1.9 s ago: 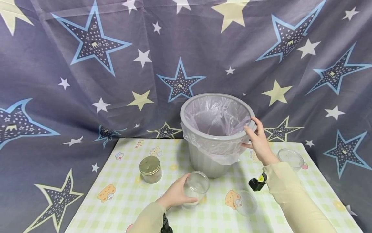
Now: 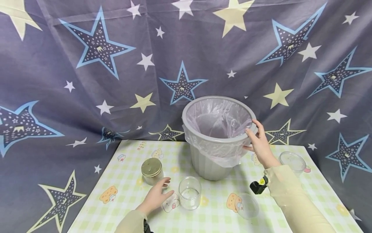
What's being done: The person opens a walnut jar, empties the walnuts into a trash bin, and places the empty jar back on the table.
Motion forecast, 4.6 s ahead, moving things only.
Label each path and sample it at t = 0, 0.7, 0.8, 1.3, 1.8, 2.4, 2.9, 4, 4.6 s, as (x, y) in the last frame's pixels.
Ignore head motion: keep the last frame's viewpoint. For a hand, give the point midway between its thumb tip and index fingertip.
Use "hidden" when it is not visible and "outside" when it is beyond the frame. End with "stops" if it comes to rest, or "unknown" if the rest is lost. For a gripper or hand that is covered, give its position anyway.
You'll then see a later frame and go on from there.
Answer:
left hand: (168, 184) (144, 177) (143, 175) (143, 170) (145, 169) (149, 169) (148, 168) (149, 166) (148, 165)

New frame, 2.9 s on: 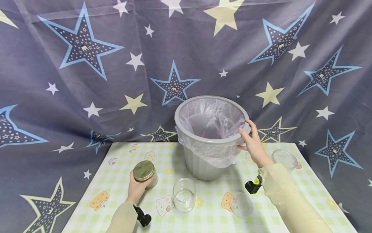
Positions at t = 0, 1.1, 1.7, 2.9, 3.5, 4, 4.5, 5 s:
small clear walnut jar: (147, 179) (148, 177) (146, 176) (167, 178) (181, 185) (187, 186) (185, 188) (185, 190)
gold metal lid: (144, 170) (144, 167) (142, 166) (167, 167) (186, 176) (199, 183) (200, 185) (200, 187)
left hand: (141, 171) (142, 169) (140, 168) (164, 169) (180, 178) (192, 183) (192, 184) (192, 187)
right hand: (238, 123) (238, 122) (238, 122) (227, 162) (209, 175) (198, 177) (191, 181) (190, 186)

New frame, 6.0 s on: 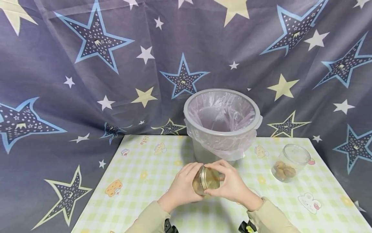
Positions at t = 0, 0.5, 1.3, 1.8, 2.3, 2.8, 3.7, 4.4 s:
right hand: (200, 177) (200, 183) (201, 171) (201, 175) (201, 179) (203, 186) (199, 175) (200, 176)

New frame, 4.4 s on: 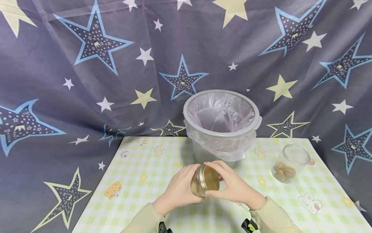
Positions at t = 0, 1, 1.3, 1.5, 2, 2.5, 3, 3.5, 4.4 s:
small clear walnut jar: (194, 183) (194, 185) (194, 185) (193, 186) (194, 184) (193, 184) (194, 185) (194, 183) (176, 175)
gold metal lid: (209, 180) (211, 183) (210, 185) (210, 186) (209, 181) (209, 182) (210, 186) (212, 184) (226, 181)
left hand: (198, 180) (199, 181) (198, 183) (198, 184) (198, 181) (198, 182) (199, 183) (194, 181) (173, 174)
right hand: (200, 176) (199, 182) (199, 184) (199, 187) (198, 174) (197, 179) (200, 187) (203, 184) (216, 179)

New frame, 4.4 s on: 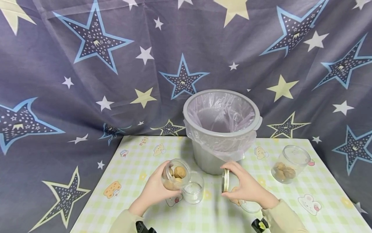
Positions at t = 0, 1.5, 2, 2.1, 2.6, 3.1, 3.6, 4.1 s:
small clear walnut jar: (176, 175) (172, 178) (173, 180) (173, 180) (173, 181) stops
gold metal lid: (226, 181) (218, 189) (217, 190) (217, 190) (220, 193) stops
left hand: (172, 174) (168, 178) (169, 179) stops
right hand: (216, 179) (208, 188) (207, 188) (207, 187) (211, 190) (213, 192) (213, 193) (215, 181)

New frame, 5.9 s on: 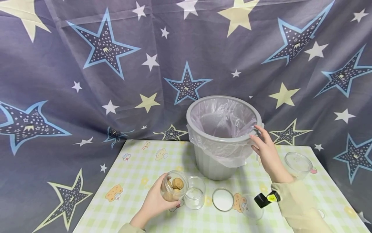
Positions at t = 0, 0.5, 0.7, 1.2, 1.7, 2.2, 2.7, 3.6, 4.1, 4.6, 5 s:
small clear walnut jar: (174, 186) (173, 186) (172, 186) (168, 178) (167, 161) (170, 142) (177, 127) (183, 119) stops
left hand: (170, 185) (169, 185) (167, 184) (163, 177) (164, 161) (166, 143) (175, 129) (179, 119) stops

